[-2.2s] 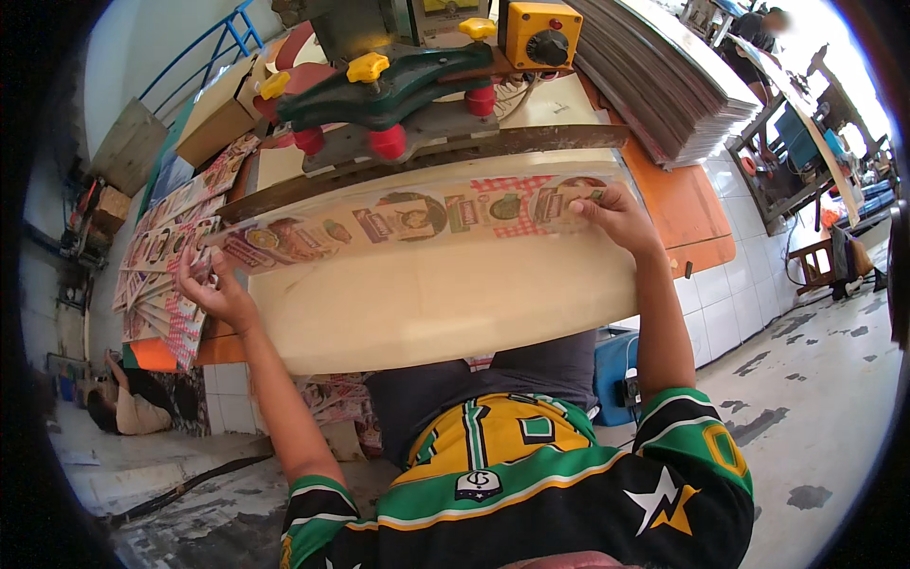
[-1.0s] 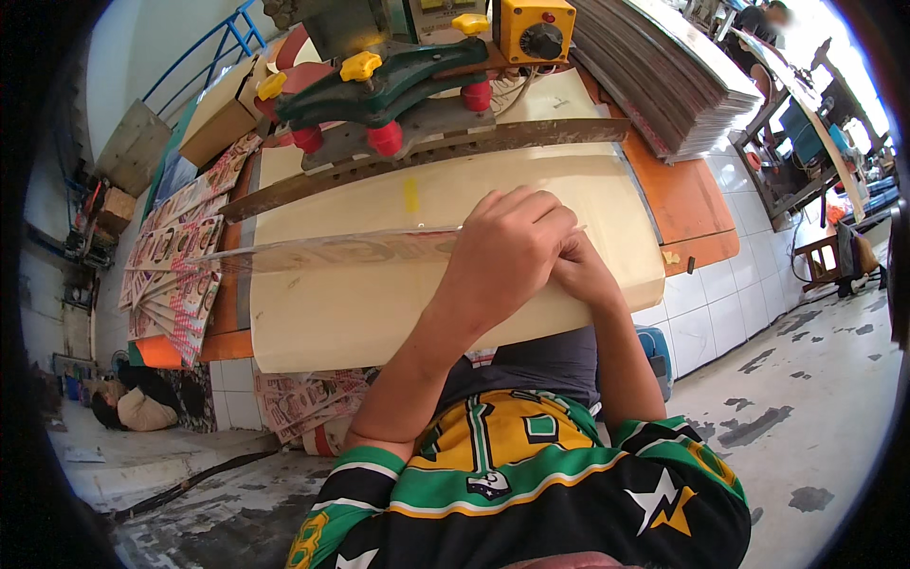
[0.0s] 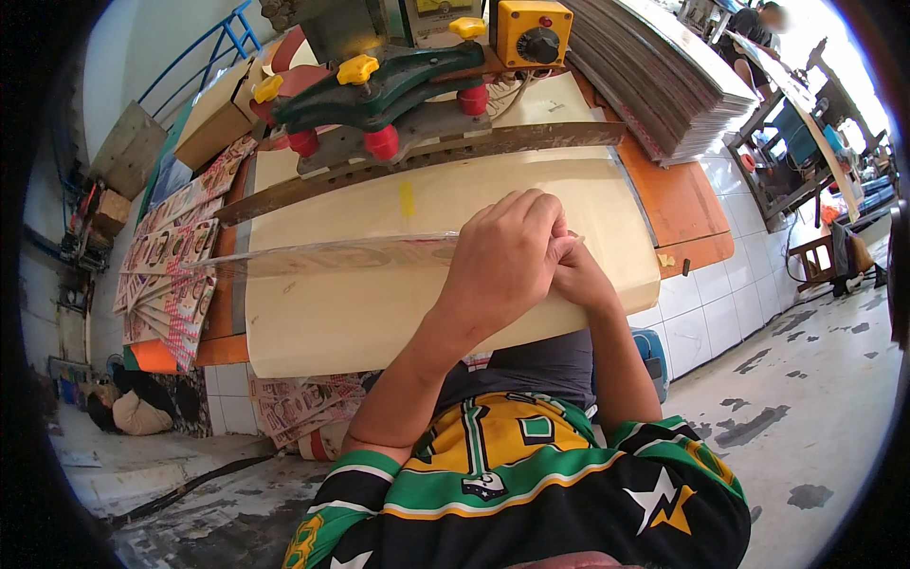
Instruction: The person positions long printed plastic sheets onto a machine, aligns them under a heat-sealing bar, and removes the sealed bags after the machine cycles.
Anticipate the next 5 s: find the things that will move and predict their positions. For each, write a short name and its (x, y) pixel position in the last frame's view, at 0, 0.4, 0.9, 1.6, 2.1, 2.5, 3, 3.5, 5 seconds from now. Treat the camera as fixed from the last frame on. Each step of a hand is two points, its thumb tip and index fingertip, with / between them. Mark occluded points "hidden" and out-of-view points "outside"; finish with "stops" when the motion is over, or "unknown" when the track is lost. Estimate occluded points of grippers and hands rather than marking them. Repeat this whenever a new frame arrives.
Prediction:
long printed sheet in clear plastic: (387, 252) (387, 259) (346, 270) (580, 303) (595, 285) (565, 251) (558, 254) (552, 252) (559, 258)
left hand: (566, 242)/(552, 229) (572, 259)/(551, 251) (386, 226)/(412, 227) (130, 385)/(139, 395) (175, 385)/(180, 383) (243, 321)/(248, 316) (365, 259)/(379, 271) (341, 247)/(357, 259) (514, 501)/(509, 488)
right hand: (525, 256)/(512, 252) (527, 255)/(519, 248) (519, 263)/(510, 258) (744, 221)/(730, 209) (738, 213)/(728, 201) (714, 199)/(704, 188) (714, 200)/(704, 191) stops

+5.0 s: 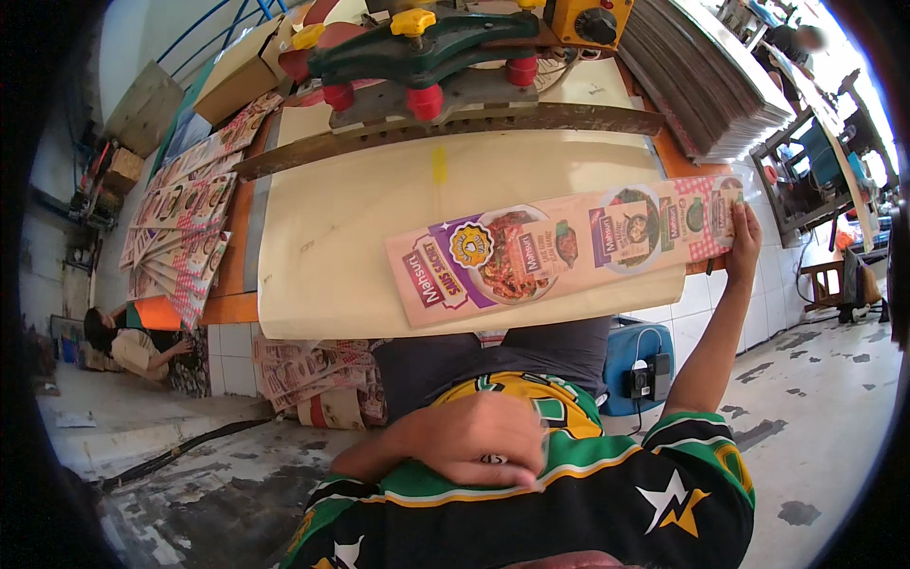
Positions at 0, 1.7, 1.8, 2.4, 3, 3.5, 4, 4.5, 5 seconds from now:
long printed sheet in clear plastic: (583, 242) (580, 246) (580, 246) (582, 250) (583, 249) (513, 258) (260, 290) (119, 195) (173, 218)
left hand: (529, 484)/(524, 470) (447, 372)/(455, 379) (458, 377)/(460, 381) (513, 406)/(460, 404) (527, 409)/(495, 401) (542, 410)/(550, 370) (346, 334)/(315, 300) (115, 217)/(123, 208) (208, 244)/(181, 235)
right hand: (738, 205)/(727, 197) (735, 204)/(724, 194) (735, 204)/(724, 194) (738, 204)/(726, 193) (742, 204)/(727, 197) (724, 216)/(706, 200) (533, 310)/(527, 309) (558, 278)/(551, 288) (563, 278)/(556, 288)

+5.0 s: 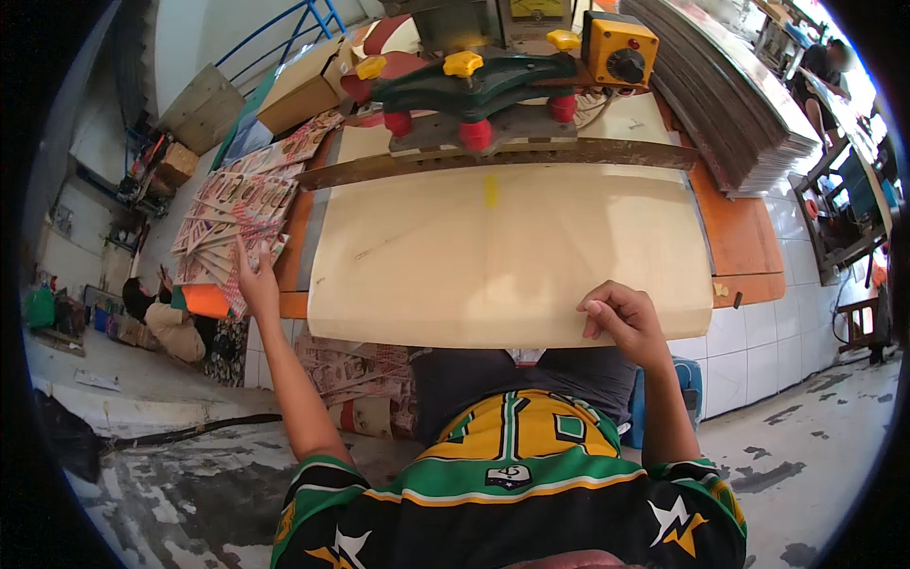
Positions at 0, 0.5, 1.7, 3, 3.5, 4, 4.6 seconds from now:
long printed sheet in clear plastic: hidden (746, 58) (746, 58) (746, 58) (745, 56) (754, 62) (773, 96)
left hand: (264, 244)/(238, 233) (345, 287)/(328, 266) (404, 298)/(404, 273) stops
right hand: (593, 304)/(586, 313) (587, 311)/(581, 317) (816, 132)/(818, 142) (817, 133)/(818, 125) (822, 118)/(819, 132) (833, 135)/(822, 141) (845, 193)/(833, 182)

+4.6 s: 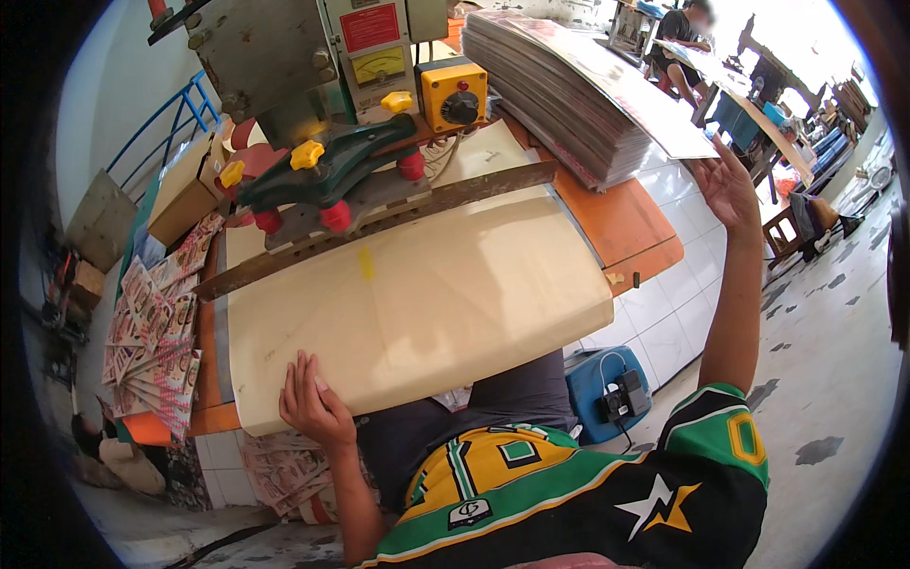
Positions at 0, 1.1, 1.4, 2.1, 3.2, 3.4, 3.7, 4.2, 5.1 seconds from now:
long printed sheet in clear plastic: (623, 83) (557, 187) (462, 324) (383, 275) (388, 295) (392, 290) (395, 285) (405, 299) (387, 264)
left hand: (319, 383)/(312, 358) (316, 384)/(311, 363) (254, 409)/(270, 374) (225, 326)/(229, 297) (219, 318)/(229, 318) (224, 315)/(233, 318) (213, 325)/(225, 325) (246, 355)/(252, 350) (249, 300)/(248, 292)
right hand: (719, 141)/(704, 136) (735, 228)/(725, 221) (663, 207)/(650, 207) (526, 182)/(507, 190) (523, 193)/(511, 205) (524, 190)/(517, 201) (547, 187)/(540, 196) (565, 245)/(555, 238) (528, 214)/(526, 211)

